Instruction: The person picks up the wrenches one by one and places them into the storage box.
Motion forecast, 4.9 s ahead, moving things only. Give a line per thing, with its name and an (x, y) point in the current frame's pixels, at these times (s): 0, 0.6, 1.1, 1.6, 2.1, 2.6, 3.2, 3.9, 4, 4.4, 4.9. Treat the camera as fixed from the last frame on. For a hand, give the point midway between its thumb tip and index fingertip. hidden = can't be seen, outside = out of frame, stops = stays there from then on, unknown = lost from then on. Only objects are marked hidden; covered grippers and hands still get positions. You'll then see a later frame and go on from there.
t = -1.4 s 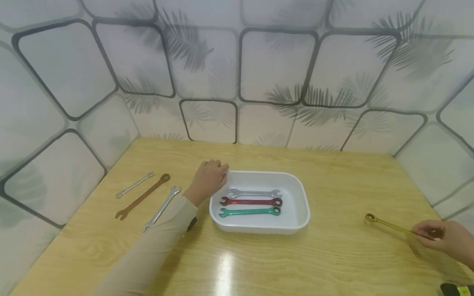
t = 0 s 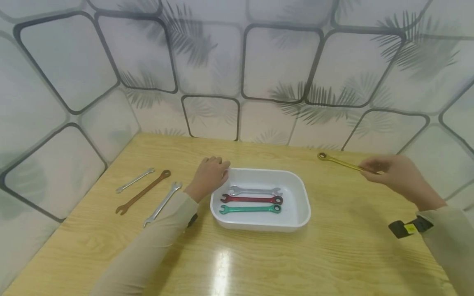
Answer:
gold ratchet wrench: (350, 165) (313, 162) (281, 173) (263, 192) (258, 200) (258, 206) (256, 209) (256, 216) stops
right hand: (360, 171) (323, 167) (292, 177) (275, 195) (268, 201) (267, 206) (264, 208) (262, 213) stops

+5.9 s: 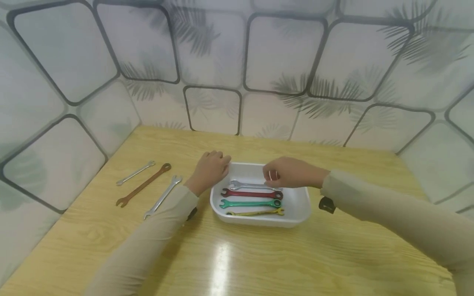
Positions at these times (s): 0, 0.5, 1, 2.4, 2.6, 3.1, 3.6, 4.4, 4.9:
left hand: (228, 164) (228, 160) (228, 161) (228, 162) (227, 162) (226, 160) (230, 157) (203, 147) (160, 137)
right hand: (268, 185) (295, 159) (296, 160) (289, 166) stops

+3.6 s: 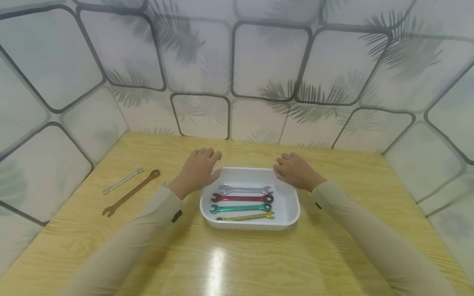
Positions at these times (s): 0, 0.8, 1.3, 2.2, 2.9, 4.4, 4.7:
left hand: (219, 164) (191, 156) (145, 148) (129, 163) (136, 168) (126, 180) (124, 182)

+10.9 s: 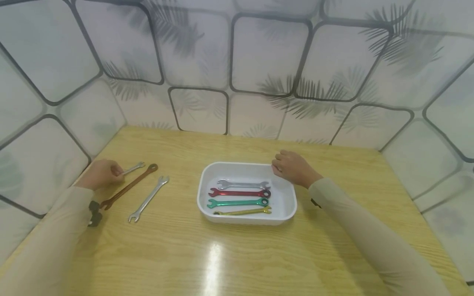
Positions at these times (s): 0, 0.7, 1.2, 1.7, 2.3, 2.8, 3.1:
left hand: (123, 177) (123, 177) (125, 176) (125, 176) (122, 175) (124, 171) (126, 167)

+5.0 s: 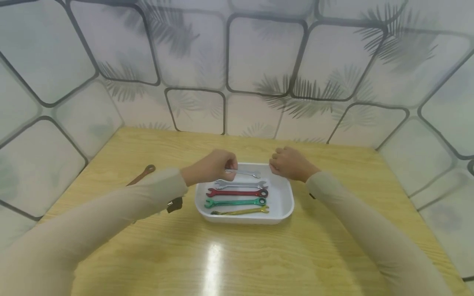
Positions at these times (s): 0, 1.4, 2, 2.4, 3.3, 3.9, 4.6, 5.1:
small silver wrench: (241, 172) (248, 177) (248, 176) (247, 177) (248, 181) stops
left hand: (234, 174) (244, 177) (245, 176) (245, 175) (246, 177) (247, 178) (243, 179) (247, 183)

